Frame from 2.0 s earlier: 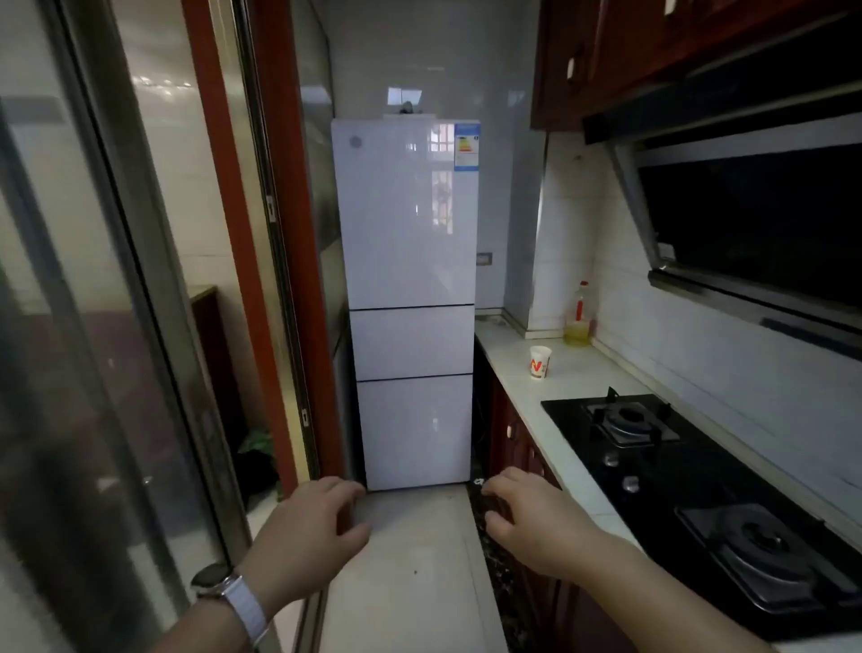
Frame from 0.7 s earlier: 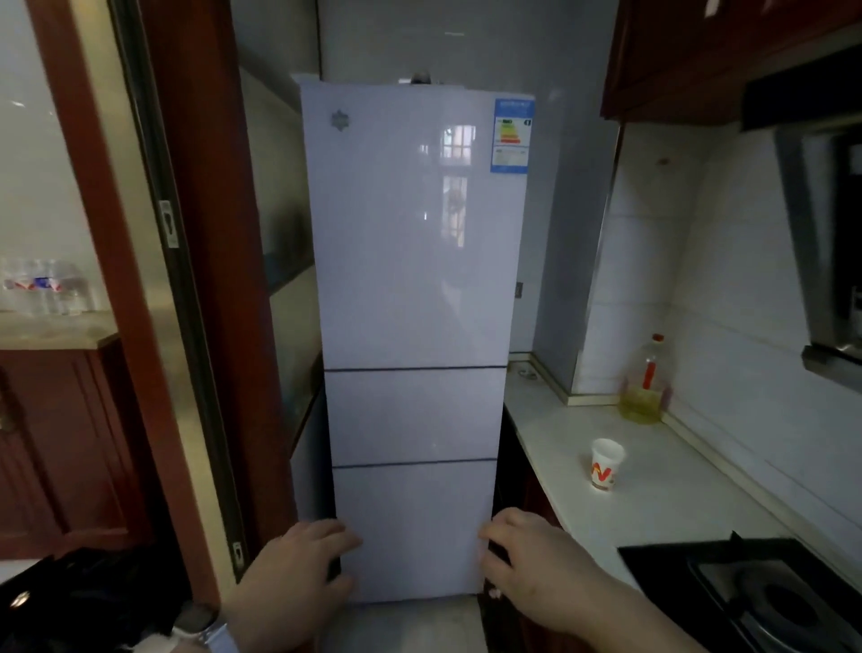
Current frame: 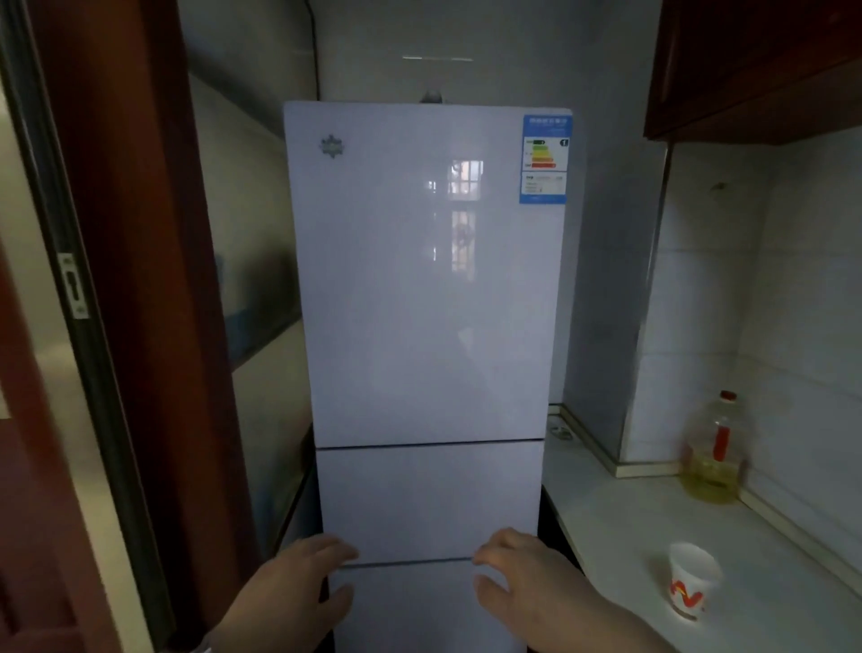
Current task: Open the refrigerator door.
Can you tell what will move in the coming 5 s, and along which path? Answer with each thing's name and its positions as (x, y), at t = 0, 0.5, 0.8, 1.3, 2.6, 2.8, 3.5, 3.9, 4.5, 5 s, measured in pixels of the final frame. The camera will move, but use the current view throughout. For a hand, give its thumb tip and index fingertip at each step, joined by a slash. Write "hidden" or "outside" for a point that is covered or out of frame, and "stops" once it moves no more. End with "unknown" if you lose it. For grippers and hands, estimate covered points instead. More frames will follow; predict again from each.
white upper refrigerator door: (431, 280) (431, 280) (431, 280) (440, 274) (432, 271) (442, 274) (474, 287) (493, 293) (590, 326) (640, 296)
left hand: (359, 586)/(370, 541) (374, 421)/(367, 396) (351, 346)/(333, 341) (339, 319)/(303, 323) (334, 350)/(305, 355) (345, 370)/(306, 371) (371, 415)/(368, 403) (446, 427)/(431, 381) (563, 459)/(545, 409) (682, 454)/(681, 395)
right hand: (470, 575)/(466, 553) (470, 423)/(460, 414) (453, 369)/(434, 348) (396, 363)/(387, 337) (399, 377)/(384, 345) (414, 388)/(398, 355) (452, 427)/(447, 375) (487, 456)/(501, 384) (639, 506)/(671, 429) (733, 487)/(785, 415)

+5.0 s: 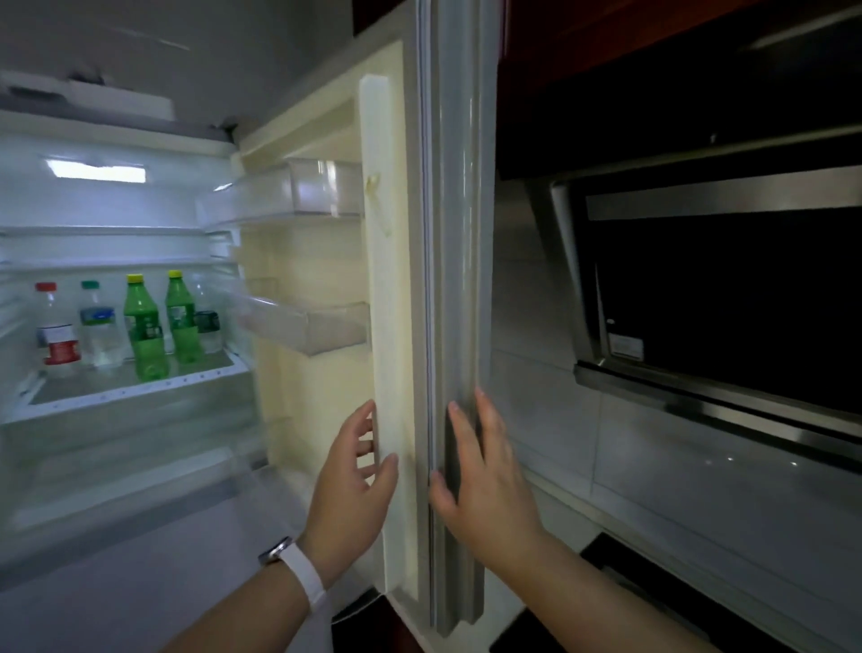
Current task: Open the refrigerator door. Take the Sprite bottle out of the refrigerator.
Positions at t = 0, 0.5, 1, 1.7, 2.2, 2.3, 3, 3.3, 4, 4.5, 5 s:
white upper refrigerator door: (357, 310) (394, 298) (407, 295) (392, 309) stops
green Sprite bottle with yellow cap: (146, 330) (146, 330) (146, 330) (146, 330) (146, 330) (146, 330) (146, 330) (146, 330) (142, 327) (134, 332) (124, 336)
left hand: (394, 454)/(381, 404) (474, 413)/(463, 370) (480, 397)/(479, 363) (341, 466)/(333, 440) (100, 513)/(107, 492) (79, 510)/(86, 493) (98, 445)/(102, 436) (115, 390)/(113, 380) (157, 328)/(142, 319) (148, 335)/(131, 321) (134, 344)/(117, 326)
right hand: (430, 470)/(452, 400) (503, 411)/(518, 362) (500, 410)/(512, 364) (379, 437)/(369, 417) (199, 481)/(203, 471) (179, 477)/(186, 471) (155, 427)/(162, 417) (146, 380)/(153, 374) (150, 351)/(158, 351) (144, 354)/(147, 353) (126, 373)/(132, 368)

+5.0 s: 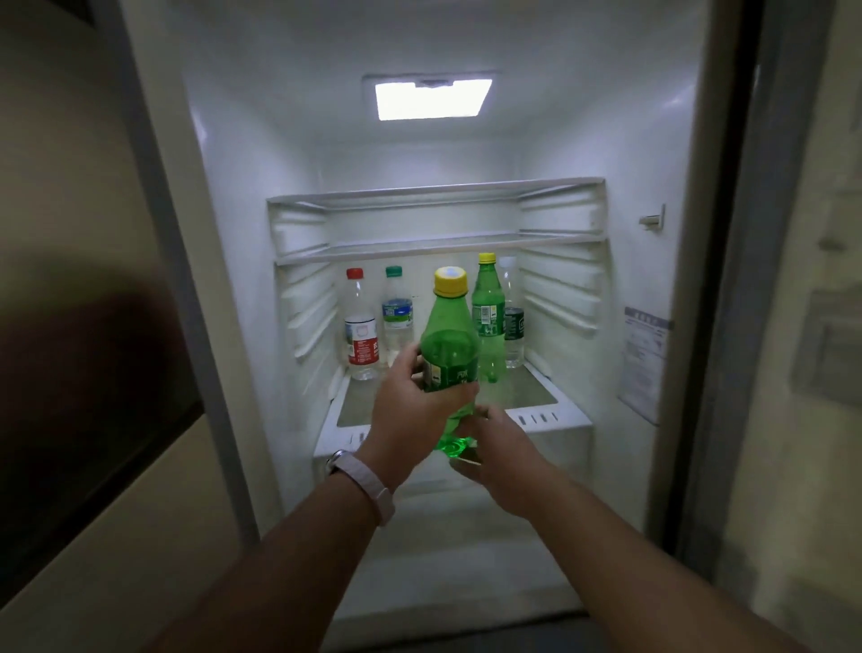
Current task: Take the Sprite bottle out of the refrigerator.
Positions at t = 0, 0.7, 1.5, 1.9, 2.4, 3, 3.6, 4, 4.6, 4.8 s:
white upper refrigerator door: (801, 350) (801, 350) (801, 350) (801, 350) (801, 350) outside outside outside (713, 502) (659, 473)
green Sprite bottle with yellow cap: (450, 364) (552, 524) hidden hidden hidden hidden hidden hidden hidden hidden
left hand: (474, 390)/(451, 353) (605, 607)/(574, 523) unknown
right hand: (451, 426)/(453, 411) outside/(544, 633) unknown

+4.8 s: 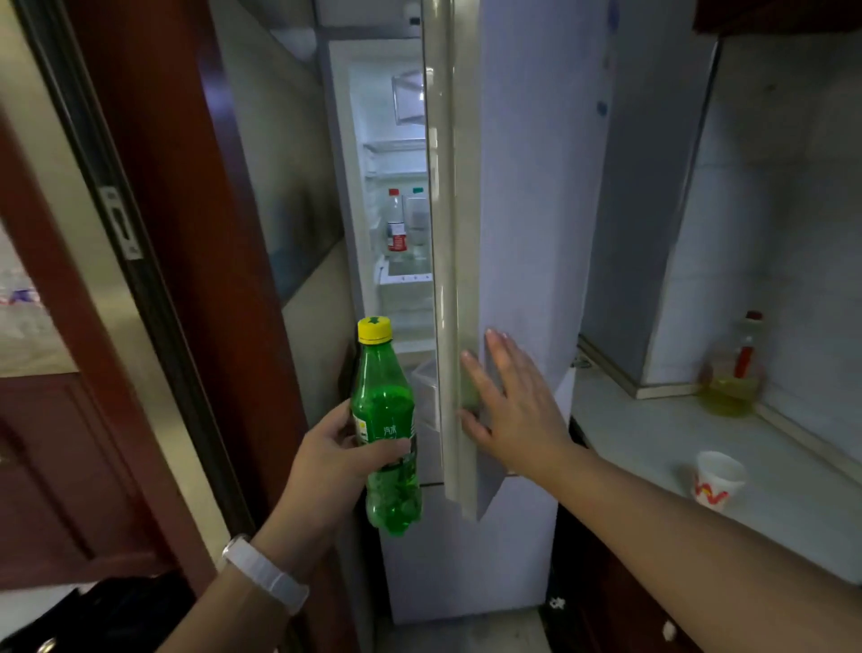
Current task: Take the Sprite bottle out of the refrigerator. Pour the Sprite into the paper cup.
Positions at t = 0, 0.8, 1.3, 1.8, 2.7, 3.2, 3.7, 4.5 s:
white upper refrigerator door: (512, 229) (476, 206) (466, 205) stops
green Sprite bottle with yellow cap: (385, 428) (365, 352) (387, 334) (389, 319) (402, 297) (459, 304) (589, 334) (694, 421)
left hand: (411, 452)/(396, 411) (384, 369)/(369, 341) (401, 341)/(388, 326) (401, 326)/(392, 310) (418, 303)/(408, 288) (469, 315)/(463, 299) (599, 346)/(592, 327) (712, 433)/(695, 415)
right hand: (462, 410)/(469, 346) (411, 362)/(404, 324) (428, 341)/(412, 307) (423, 330)/(406, 302) (429, 317)/(417, 299) (472, 348)/(466, 345) (593, 380)/(587, 372) (690, 465)/(678, 457)

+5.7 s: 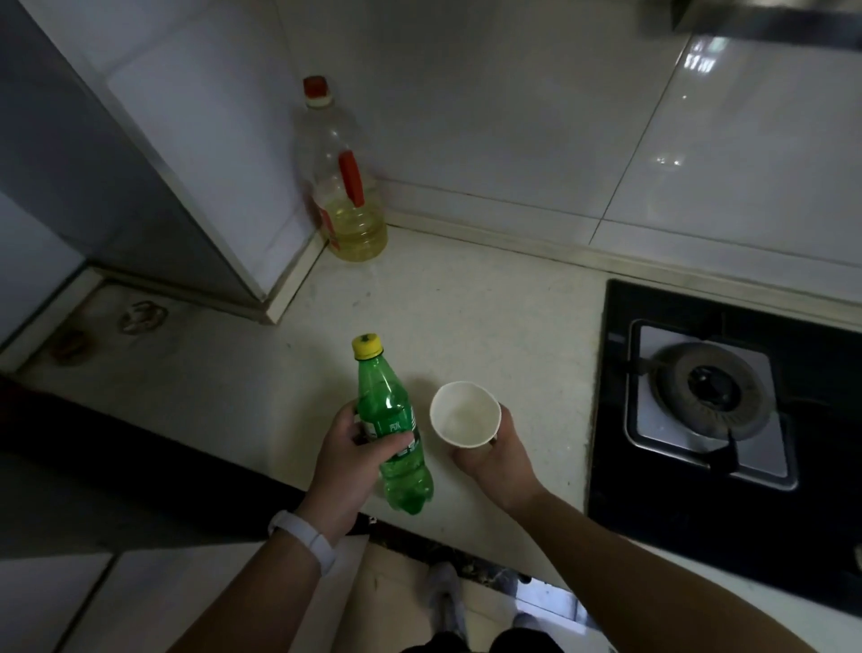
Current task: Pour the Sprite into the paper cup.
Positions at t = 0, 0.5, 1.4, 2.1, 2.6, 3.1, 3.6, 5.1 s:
green Sprite bottle with yellow cap: (391, 427) (446, 413) outside hidden hidden hidden hidden outside
white paper cup with red print: (466, 421) (535, 418) outside hidden hidden hidden hidden outside
left hand: (413, 440)/(393, 405) (466, 436)/(451, 396) outside unknown
right hand: (451, 450)/(474, 407) (505, 444)/(547, 408) outside unknown

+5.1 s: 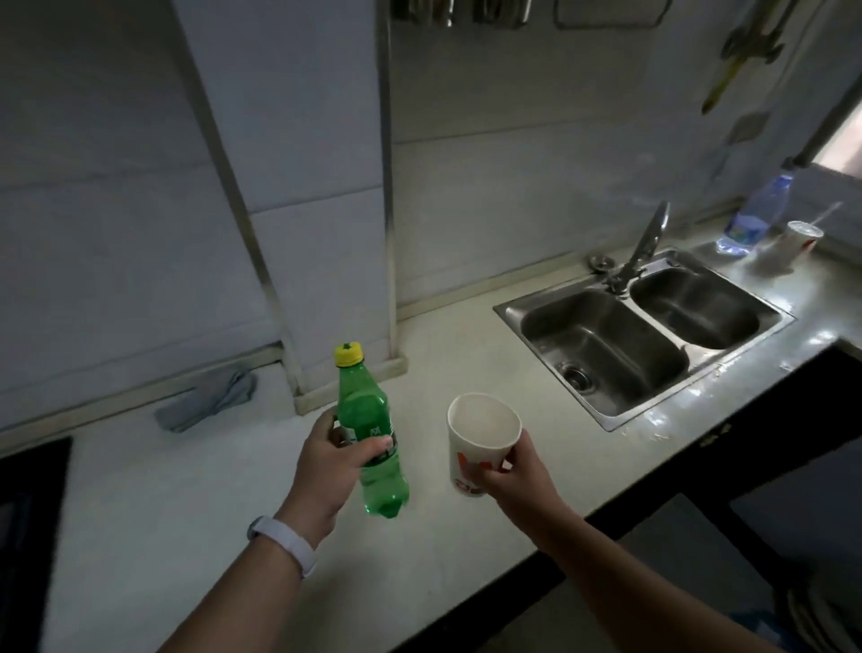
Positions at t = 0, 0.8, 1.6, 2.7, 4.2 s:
green Sprite bottle with yellow cap: (369, 432) (314, 449) (350, 425) (338, 438) (351, 444)
white paper cup with red print: (481, 443) (432, 421) (434, 429) stops
left hand: (391, 445)/(371, 415) (342, 451)/(315, 436) (379, 432)/(353, 410) (360, 460)/(338, 408) (372, 464)/(351, 411)
right hand: (461, 467)/(487, 428) (421, 451)/(436, 416) (480, 400)/(477, 392) (356, 386)/(348, 380) (387, 386)/(377, 369)

